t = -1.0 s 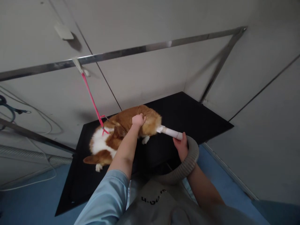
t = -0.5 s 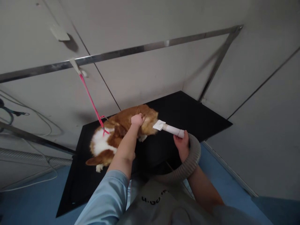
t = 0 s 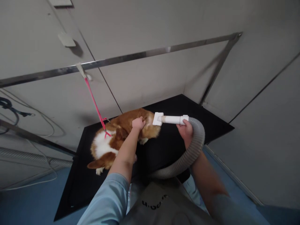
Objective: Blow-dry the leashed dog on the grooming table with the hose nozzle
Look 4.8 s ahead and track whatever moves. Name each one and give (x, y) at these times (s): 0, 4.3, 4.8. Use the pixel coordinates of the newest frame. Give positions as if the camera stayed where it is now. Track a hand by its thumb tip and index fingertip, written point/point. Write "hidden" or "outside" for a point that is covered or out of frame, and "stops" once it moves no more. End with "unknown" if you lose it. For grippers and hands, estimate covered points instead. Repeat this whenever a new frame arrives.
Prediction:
left hand: (144, 120)/(142, 121) (151, 140)/(150, 132) (151, 140)/(149, 133)

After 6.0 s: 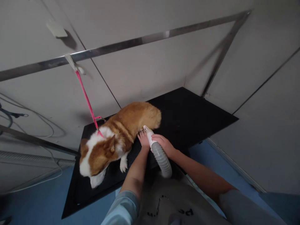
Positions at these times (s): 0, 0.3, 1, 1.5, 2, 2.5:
white dryer nozzle with gray ribbed hose: (150, 136) (155, 135) (196, 124) (156, 135) (150, 129) (145, 127)
right hand: (152, 146)/(151, 140) (152, 142)/(148, 138) (186, 127)/(185, 123) (159, 140)/(162, 129) (149, 134)/(150, 124) (146, 129)/(147, 120)

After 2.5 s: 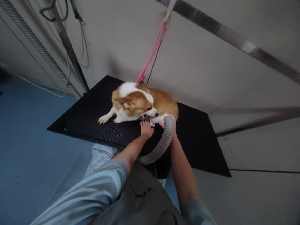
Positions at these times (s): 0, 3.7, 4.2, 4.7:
white dryer nozzle with gray ribbed hose: (159, 119) hidden (185, 132) (185, 117)

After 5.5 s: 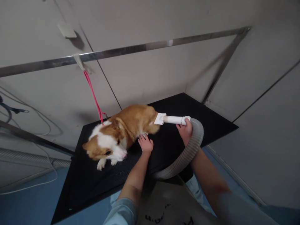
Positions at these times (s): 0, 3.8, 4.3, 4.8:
white dryer nozzle with gray ribbed hose: (173, 120) hidden (177, 152) (166, 149)
left hand: (149, 140)/(145, 134) (150, 139)/(155, 144) (149, 141)/(153, 142) (151, 148)/(149, 147)

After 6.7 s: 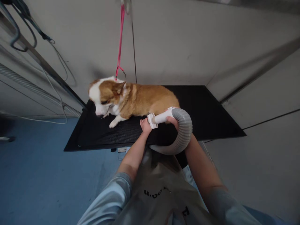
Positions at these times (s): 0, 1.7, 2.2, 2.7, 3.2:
white dryer nozzle with gray ribbed hose: (162, 117) hidden (186, 131) (182, 128) (182, 127)
left hand: (152, 122)/(150, 120) (155, 126)/(154, 128) (159, 126)/(158, 129) (171, 118)/(170, 120) (174, 118)/(173, 121)

